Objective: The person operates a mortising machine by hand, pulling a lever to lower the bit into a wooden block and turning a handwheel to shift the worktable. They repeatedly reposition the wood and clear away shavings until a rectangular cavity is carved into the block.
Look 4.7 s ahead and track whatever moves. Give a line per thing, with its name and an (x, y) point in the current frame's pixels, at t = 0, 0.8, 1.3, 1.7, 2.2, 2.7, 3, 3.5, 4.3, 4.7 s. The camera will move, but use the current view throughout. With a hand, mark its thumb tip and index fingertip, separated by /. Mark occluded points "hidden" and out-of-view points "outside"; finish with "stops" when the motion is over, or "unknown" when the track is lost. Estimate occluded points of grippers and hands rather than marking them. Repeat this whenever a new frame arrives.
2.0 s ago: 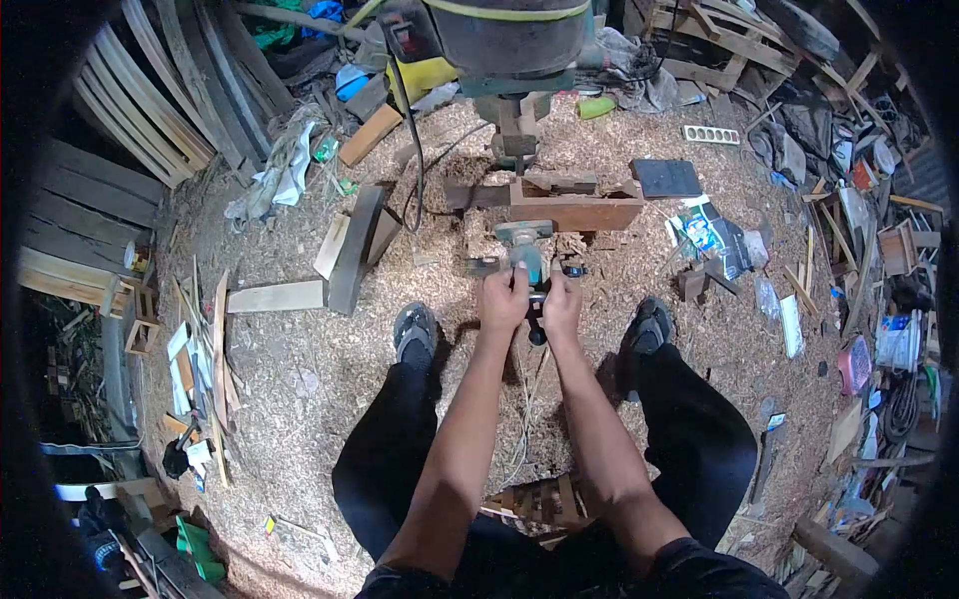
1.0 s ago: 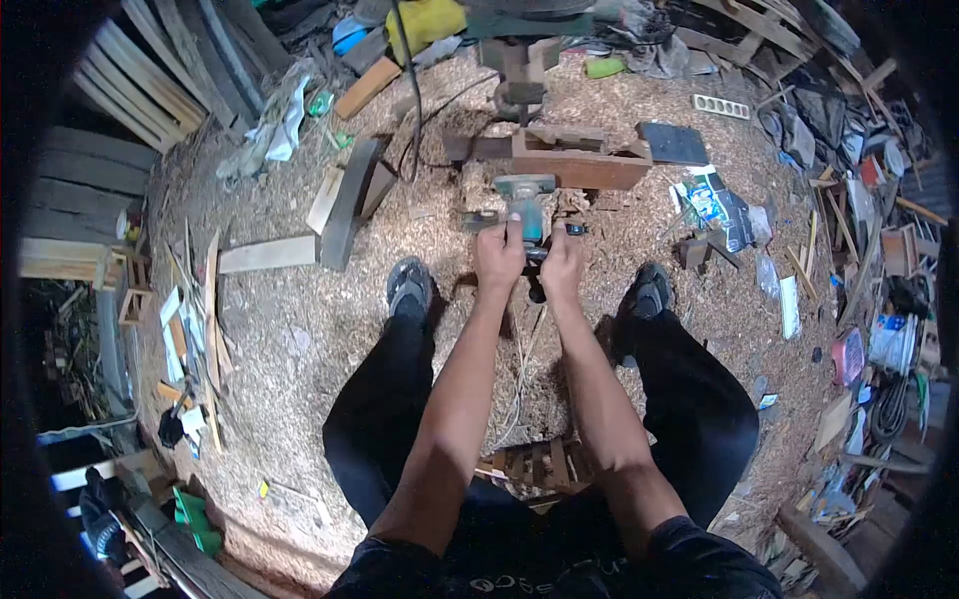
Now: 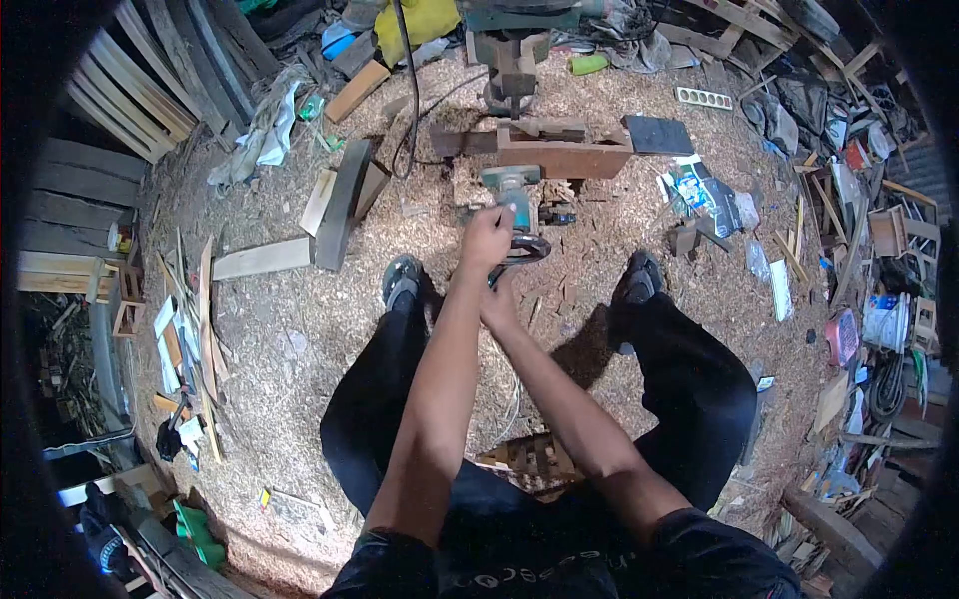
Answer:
left hand: (514, 208)/(509, 222) (497, 199)/(500, 230) (468, 212)/(487, 230) (462, 232)/(470, 235) (478, 229)/(480, 237) stops
right hand: (475, 268)/(503, 249) (517, 267)/(520, 256) (538, 219)/(531, 235) (540, 223)/(530, 235) (555, 220)/(563, 221) (575, 215)/(552, 228) (575, 214)/(555, 219) (561, 214)/(567, 212) (580, 215)/(578, 219) (585, 211)/(571, 212)

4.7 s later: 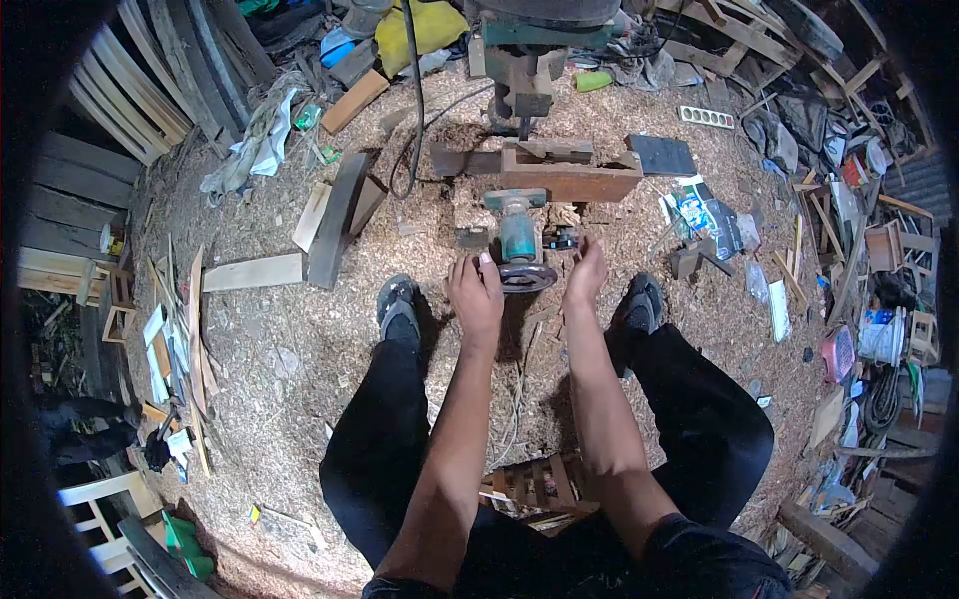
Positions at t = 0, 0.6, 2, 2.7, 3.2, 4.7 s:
left hand: (486, 257)/(482, 261) (467, 260)/(481, 266) (488, 246)/(490, 258) (482, 241)/(486, 243) outside unknown
right hand: (592, 237)/(576, 237) (594, 244)/(580, 245) (528, 252)/(532, 268) (557, 234)/(556, 236) outside unknown

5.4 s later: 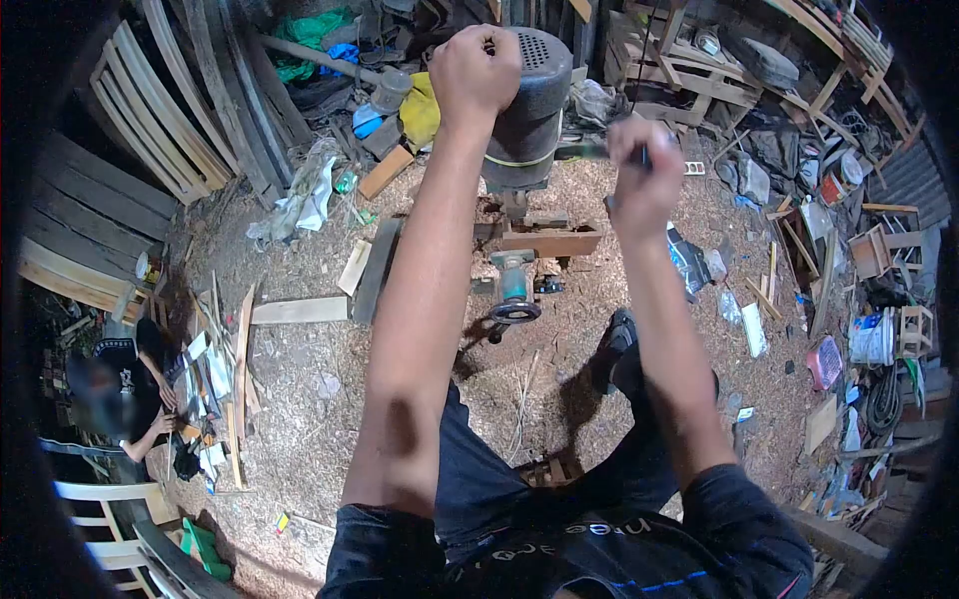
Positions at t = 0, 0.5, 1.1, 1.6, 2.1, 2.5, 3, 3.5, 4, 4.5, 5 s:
teal lever with black grip: (611, 151) (582, 213) (566, 241) (570, 234) (585, 50) (565, 33) hidden hidden hidden hidden hidden
grey mortiser motor head: (527, 108) (523, 118) (521, 128) (521, 119) (529, 91) (530, 68) (507, 118) stops
left hand: (502, 32)/(506, 34) (529, 112)/(507, 78) (537, 137)/(508, 99) (537, 126)/(506, 86) (536, 81)/(503, 40) (537, 75)/(503, 33) (482, 170)/(440, 137) (468, 302)/(488, 309) (466, 293)/(485, 311) (474, 293)/(492, 312) (486, 296)/(493, 312)
right hand: (660, 133)/(616, 152) (589, 296)/(599, 274) (559, 314)/(575, 295) (576, 310)/(594, 284) (599, 21)/(606, 3) (561, 6)/(568, 7) (590, 145)/(593, 137) (494, 348)/(536, 300) (499, 337)/(536, 298) (537, 330)/(543, 294) (533, 328)/(539, 325)

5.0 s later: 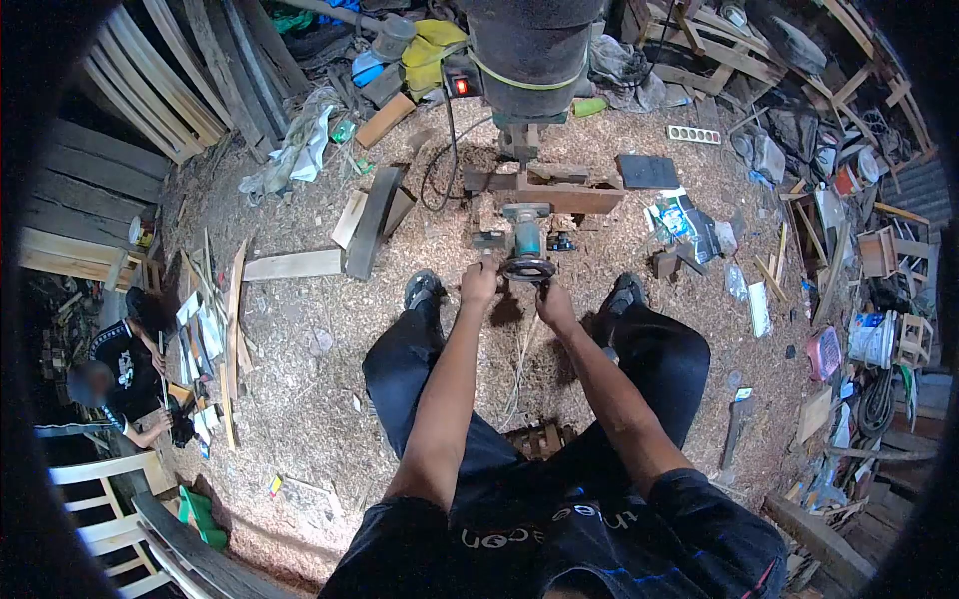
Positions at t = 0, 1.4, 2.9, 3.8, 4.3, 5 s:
teal lever with black grip: hidden hidden outside (640, 15) (678, 44) (631, 103)
grey mortiser motor head: (530, 49) (530, 49) (530, 49) (560, 32) (560, 39) (548, 59)
left hand: (488, 251)/(495, 268) (490, 283)/(495, 267) outside outside outside outside
right hand: (536, 287)/(543, 284) (510, 296)/(525, 297) outside outside (702, 14)/(676, 28) (676, 194)/(657, 198)

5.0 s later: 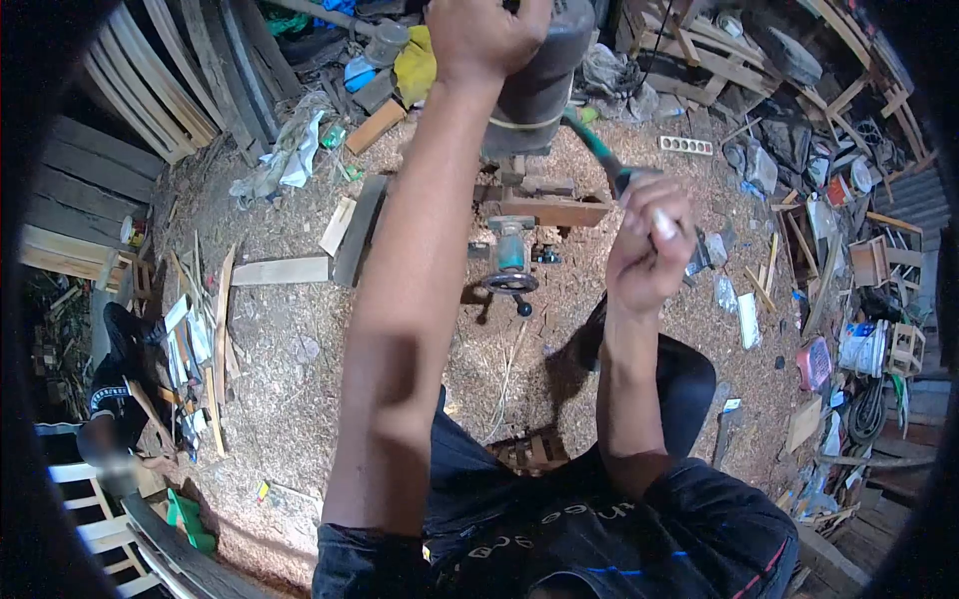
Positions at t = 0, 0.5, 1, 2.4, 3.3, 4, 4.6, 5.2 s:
teal lever with black grip: (605, 156) (619, 33) (613, 12) (641, 169) outside outside stops
grey mortiser motor head: (533, 75) (537, 56) (535, 55) (535, 63) (531, 42) stops
right hand: (663, 219)/(643, 222) outside outside (716, 223)/(645, 224) outside (514, 302)/(546, 267) (522, 302)/(531, 292) (506, 296)/(515, 299)

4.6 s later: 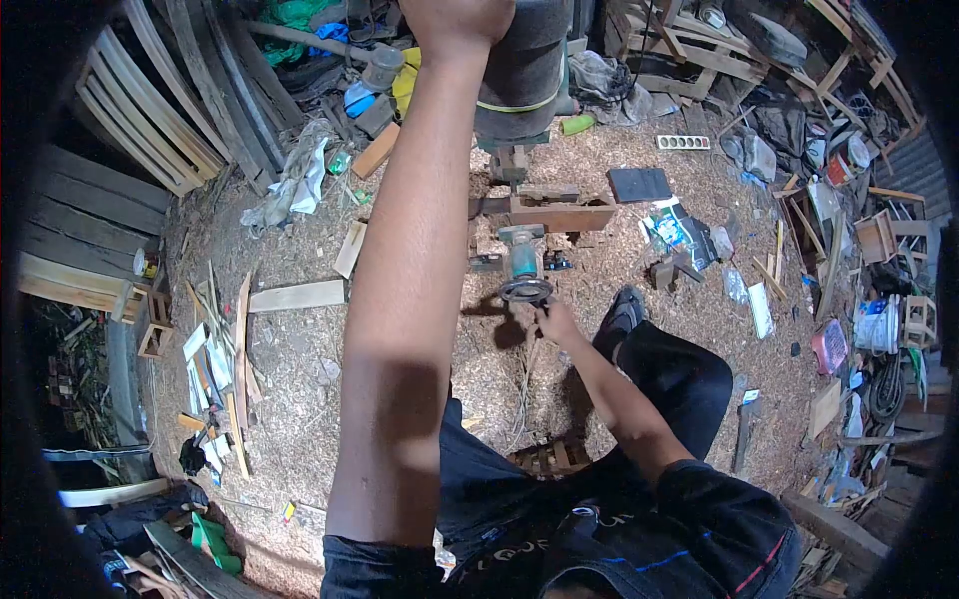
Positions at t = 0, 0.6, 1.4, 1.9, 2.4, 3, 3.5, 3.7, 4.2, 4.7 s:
teal lever with black grip: (583, 10) (583, 10) (583, 10) outside (613, 89) (589, 182) (584, 200) (582, 212) (573, 215) (568, 217)
grey mortiser motor head: (523, 63) (523, 63) (523, 63) (523, 63) (525, 74) (522, 84) (533, 91) (536, 95) (532, 101) (507, 107)
left hand: outside outside outside outside outside/(507, 2) (501, 16)/(510, 21) (507, 20)/(514, 27) (506, 19)/(500, 41) (505, 37)/(516, 42) (502, 47)/(512, 53)
right hand: (534, 310)/(542, 300) (518, 305)/(527, 307) outside outside (662, 27)/(630, 79) (601, 252)/(615, 221) (596, 270)/(602, 251) (589, 282)/(599, 255) (574, 296)/(590, 268) (567, 293)/(584, 269)

